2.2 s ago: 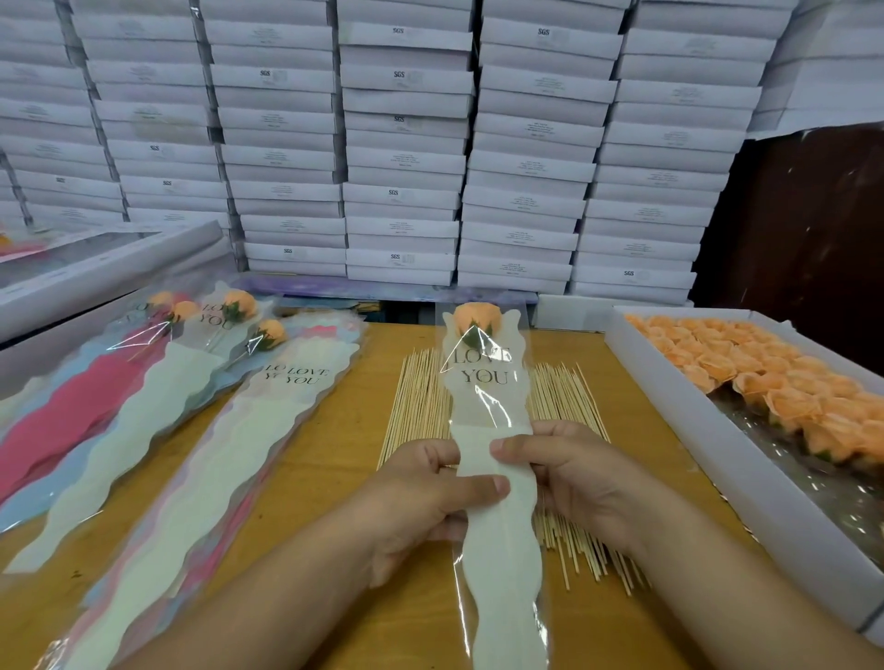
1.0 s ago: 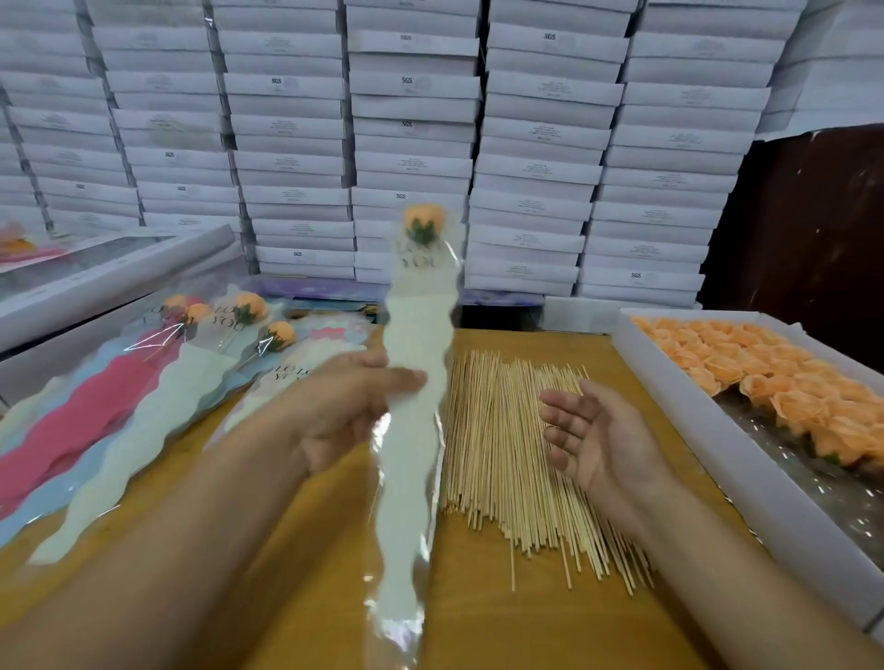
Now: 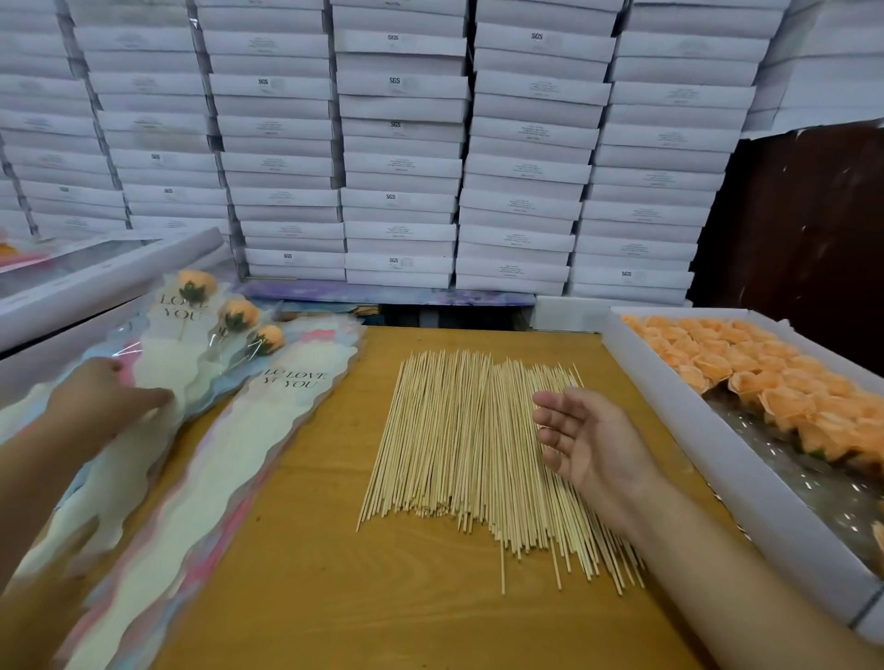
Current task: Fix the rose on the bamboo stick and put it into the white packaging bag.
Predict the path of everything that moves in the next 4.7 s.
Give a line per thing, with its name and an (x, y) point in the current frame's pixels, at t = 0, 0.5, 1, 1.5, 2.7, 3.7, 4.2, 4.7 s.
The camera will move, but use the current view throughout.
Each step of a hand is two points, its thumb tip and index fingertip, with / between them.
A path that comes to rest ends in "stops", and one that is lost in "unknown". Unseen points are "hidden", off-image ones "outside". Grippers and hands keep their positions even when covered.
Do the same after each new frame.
orange rose head: hidden hidden hidden hidden (825, 429) (480, 449) (447, 409) (443, 408)
left hand: (168, 402)/(127, 386) (183, 391)/(160, 370) (456, 418)/(440, 386) (491, 478)/(475, 430) (485, 471)/(473, 429) (497, 473)/(498, 456) (458, 426)/(453, 427) (456, 423)/(451, 423)
right hand: (557, 388)/(527, 398) (556, 390)/(526, 399) (551, 393)/(524, 400) (547, 393)/(528, 396) (817, 443)/(830, 443) (480, 457)/(478, 461) (562, 436)/(581, 454) (579, 472)/(623, 493)

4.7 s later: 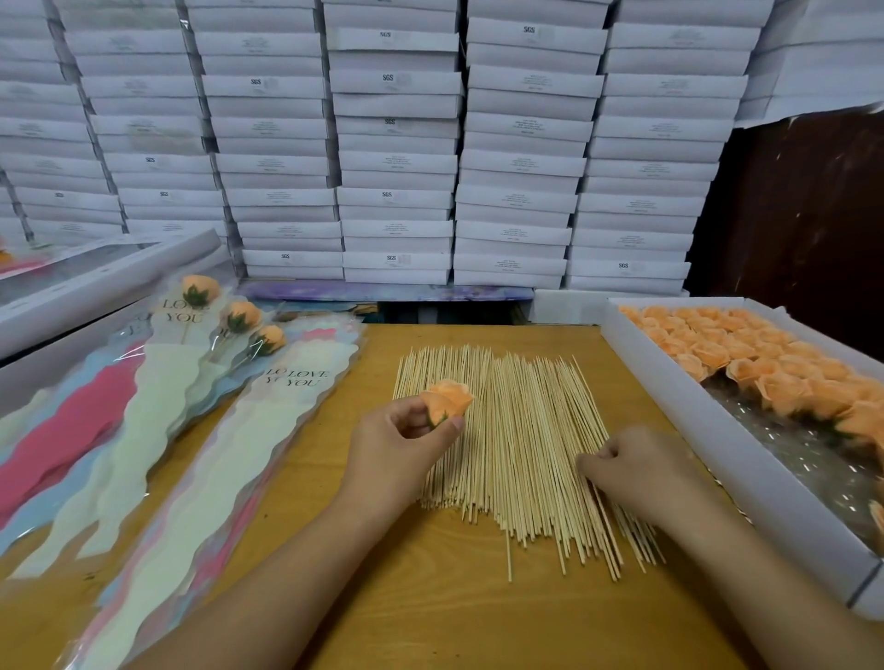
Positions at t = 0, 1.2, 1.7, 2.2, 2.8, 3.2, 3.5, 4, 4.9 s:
orange rose head: (446, 402) (353, 372) stops
bamboo stick: (597, 495) (496, 424) (495, 430) (495, 432) (497, 433) (497, 438) (495, 434) stops
left hand: (459, 416)/(455, 417) (374, 376)/(381, 375) (376, 374)/(384, 373) (377, 378)/(386, 378) stops
right hand: (581, 462)/(625, 481) (576, 456)/(563, 463) (573, 461)/(559, 466) (573, 461)/(564, 472) (575, 461)/(565, 469) (567, 465)/(559, 472) (555, 457)/(542, 464) (548, 447)/(556, 466) (548, 449)/(557, 466)

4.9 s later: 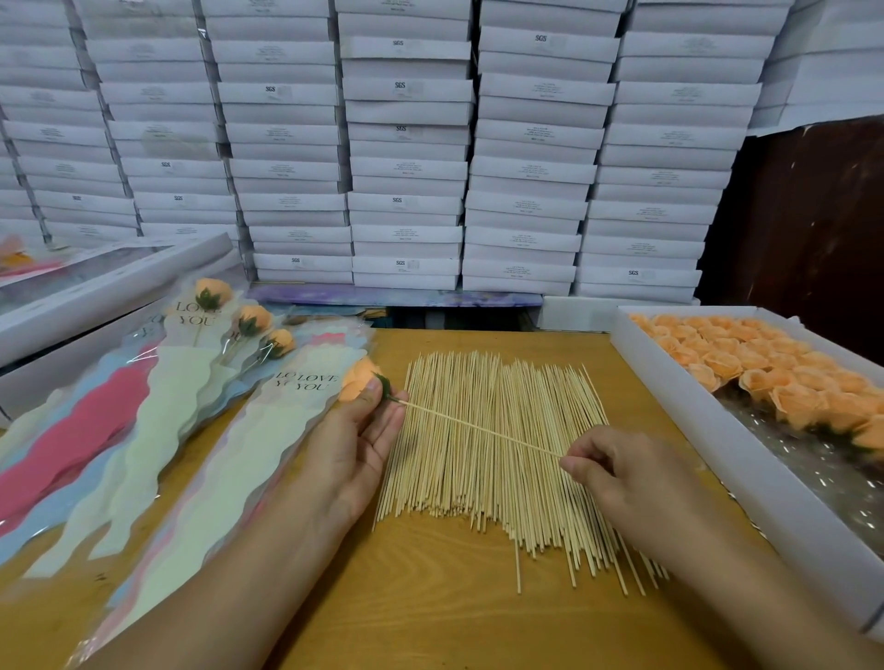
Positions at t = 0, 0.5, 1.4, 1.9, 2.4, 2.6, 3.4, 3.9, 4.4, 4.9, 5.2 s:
orange rose head: (363, 380) (365, 377) (517, 282) (543, 269) (543, 266) (539, 266) (538, 270) (522, 288) (520, 274) (507, 282) (517, 277)
bamboo stick: (503, 437) (505, 434) (564, 455) (573, 447) (575, 444) (572, 445) (567, 451) (568, 468) (561, 459) (554, 468) (556, 461)
white LOVE YOU packaging bag: (229, 471) (229, 471) (229, 471) (248, 478) (257, 477) (275, 484) (494, 574) (510, 609) (510, 625) (532, 645) (526, 649)
left hand: (384, 389)/(393, 385) (387, 385)/(395, 385) (350, 384)/(349, 375) (301, 413)/(265, 409) (299, 416)/(268, 377) (313, 412)/(287, 372) (494, 496)/(517, 456) (495, 460)/(495, 412) (503, 457)/(504, 442) (499, 452)/(508, 439) (506, 464)/(503, 445)
right hand: (558, 458)/(567, 475) (564, 450)/(573, 487) (563, 488)/(544, 471) (572, 467)/(554, 450) (573, 465)/(558, 448) (568, 468)/(555, 449) (561, 468)/(545, 453) (559, 475)/(545, 463) (557, 478)/(541, 464) (550, 485)/(533, 474) (552, 483)/(534, 474)

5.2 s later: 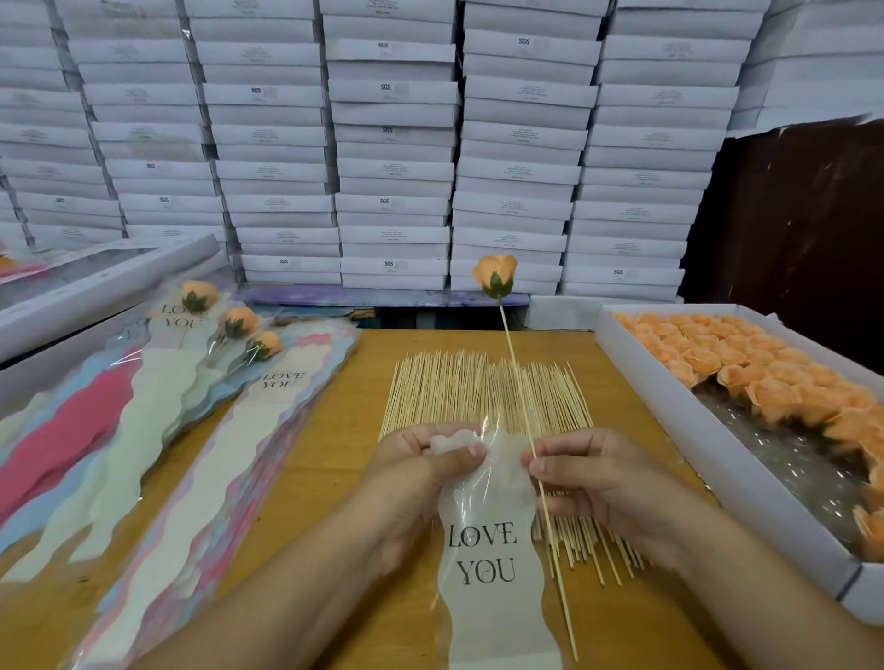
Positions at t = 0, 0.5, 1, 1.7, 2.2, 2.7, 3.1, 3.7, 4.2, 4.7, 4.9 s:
orange rose head: (496, 276) (524, 268) (572, 120) (507, 190) (490, 202) (502, 214) (494, 242) (503, 280) (492, 325) (489, 346) (489, 355)
bamboo stick: (535, 456) (544, 442) (545, 308) (501, 357) (486, 369) (497, 383) (491, 409) (497, 447) (495, 491) (494, 510) (494, 521)
white LOVE YOU packaging bag: (497, 635) (484, 640) (482, 640) (484, 635) (483, 632) (475, 638) (466, 637) stops
left hand: (486, 460)/(484, 442) (495, 475)/(474, 446) (494, 484)/(475, 453) (488, 466)/(470, 445) (485, 460)/(472, 441) (496, 471)/(486, 442) (490, 468)/(480, 434) (498, 477)/(494, 444) stops
right hand: (530, 477)/(514, 469) (531, 446)/(525, 435) (540, 294)/(537, 291) (492, 364)/(490, 362) (471, 385)/(472, 382) (492, 329)/(485, 333) (483, 369)/(475, 372) (493, 349)/(487, 359) (481, 381)/(478, 390) (478, 380)/(476, 388) (476, 393)/(474, 402)

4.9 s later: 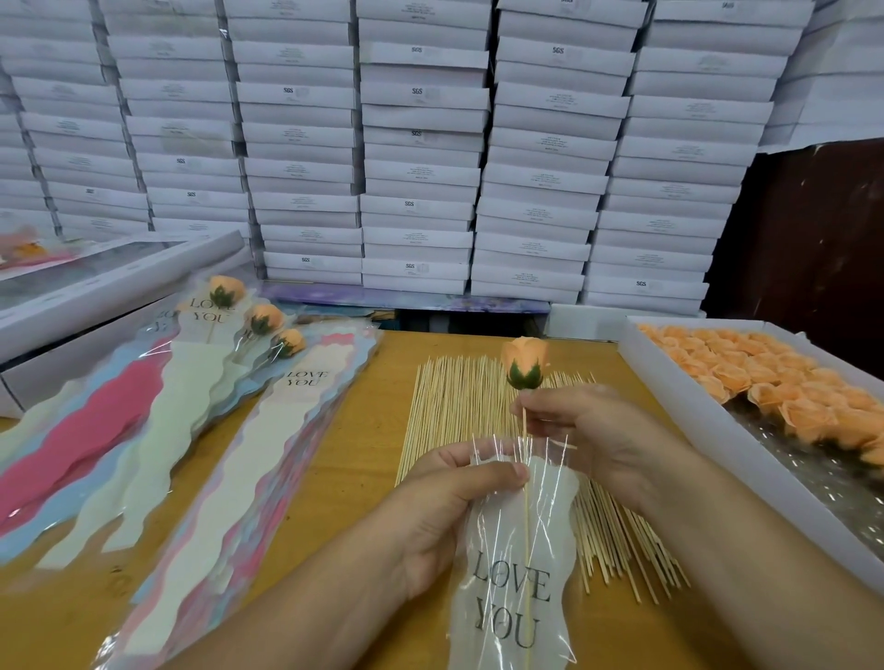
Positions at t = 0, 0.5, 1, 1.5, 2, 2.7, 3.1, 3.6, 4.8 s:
orange rose head: (525, 363) (528, 385) (511, 414) (501, 429) (498, 467) (493, 518) (492, 506) (484, 461) (539, 326)
bamboo stick: (528, 532) (520, 556) (513, 577) (506, 590) (490, 617) (477, 647) (485, 640) (524, 604) hidden
white LOVE YOU packaging bag: (508, 649) (500, 652) (499, 643) (496, 647) (489, 646) (469, 645) (478, 642) (526, 630) (534, 502)
left hand: (534, 491)/(533, 464) (531, 487)/(533, 459) (514, 471)/(505, 445) (514, 460)/(502, 439) (506, 452)/(487, 424) (500, 455)/(485, 425) (482, 437)/(473, 416) (459, 405)/(461, 402) (549, 517)/(549, 509)
right hand: (511, 401)/(508, 410) (510, 388)/(520, 364) (511, 394)/(504, 385) (508, 407)/(496, 408) (508, 375)/(485, 432) (497, 394)/(488, 480) (527, 392)/(515, 387) (494, 559)/(486, 544) (533, 415)/(526, 410)

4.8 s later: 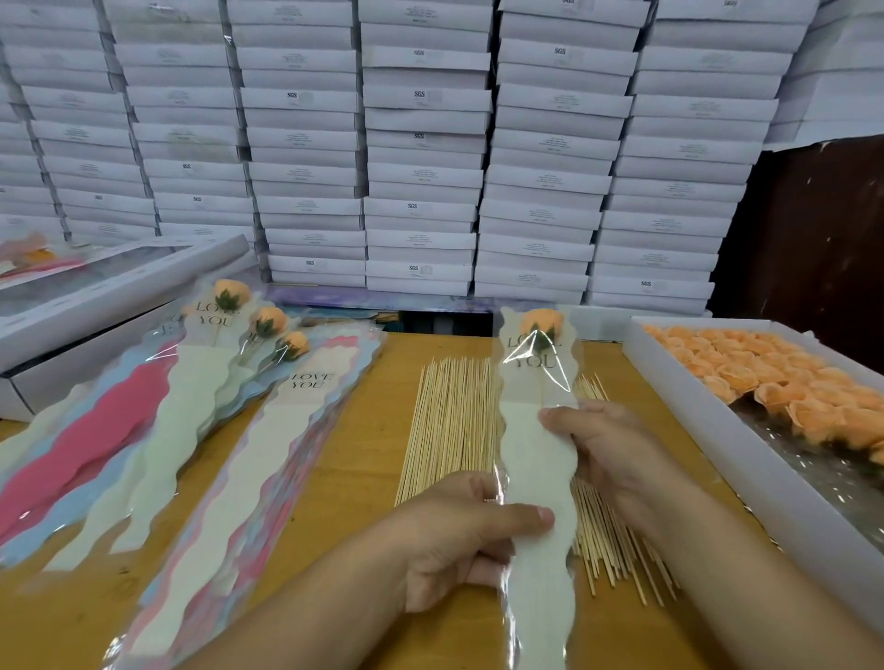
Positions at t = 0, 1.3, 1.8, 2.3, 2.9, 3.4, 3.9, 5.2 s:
orange rose head: (541, 327) (193, 287) (183, 299) stops
white LOVE YOU packaging bag: (537, 504) (138, 412) (138, 400) (131, 420) stops
orange rose head: hidden hidden hidden hidden hidden hidden (810, 416) (489, 412)
left hand: (553, 519)/(554, 510) (147, 418)/(123, 401) (135, 414)/(129, 420) (254, 382)/(244, 363) (542, 475)/(518, 437) (538, 480)/(518, 440) (539, 480)/(518, 440) (510, 427)/(500, 437)
right hand: (537, 416)/(530, 411) (576, 405)/(551, 413) (573, 406)/(550, 415) (573, 406)/(550, 414) (568, 418)/(550, 421) (743, 381)/(730, 397) (814, 428)/(814, 424) (560, 399)/(548, 395)

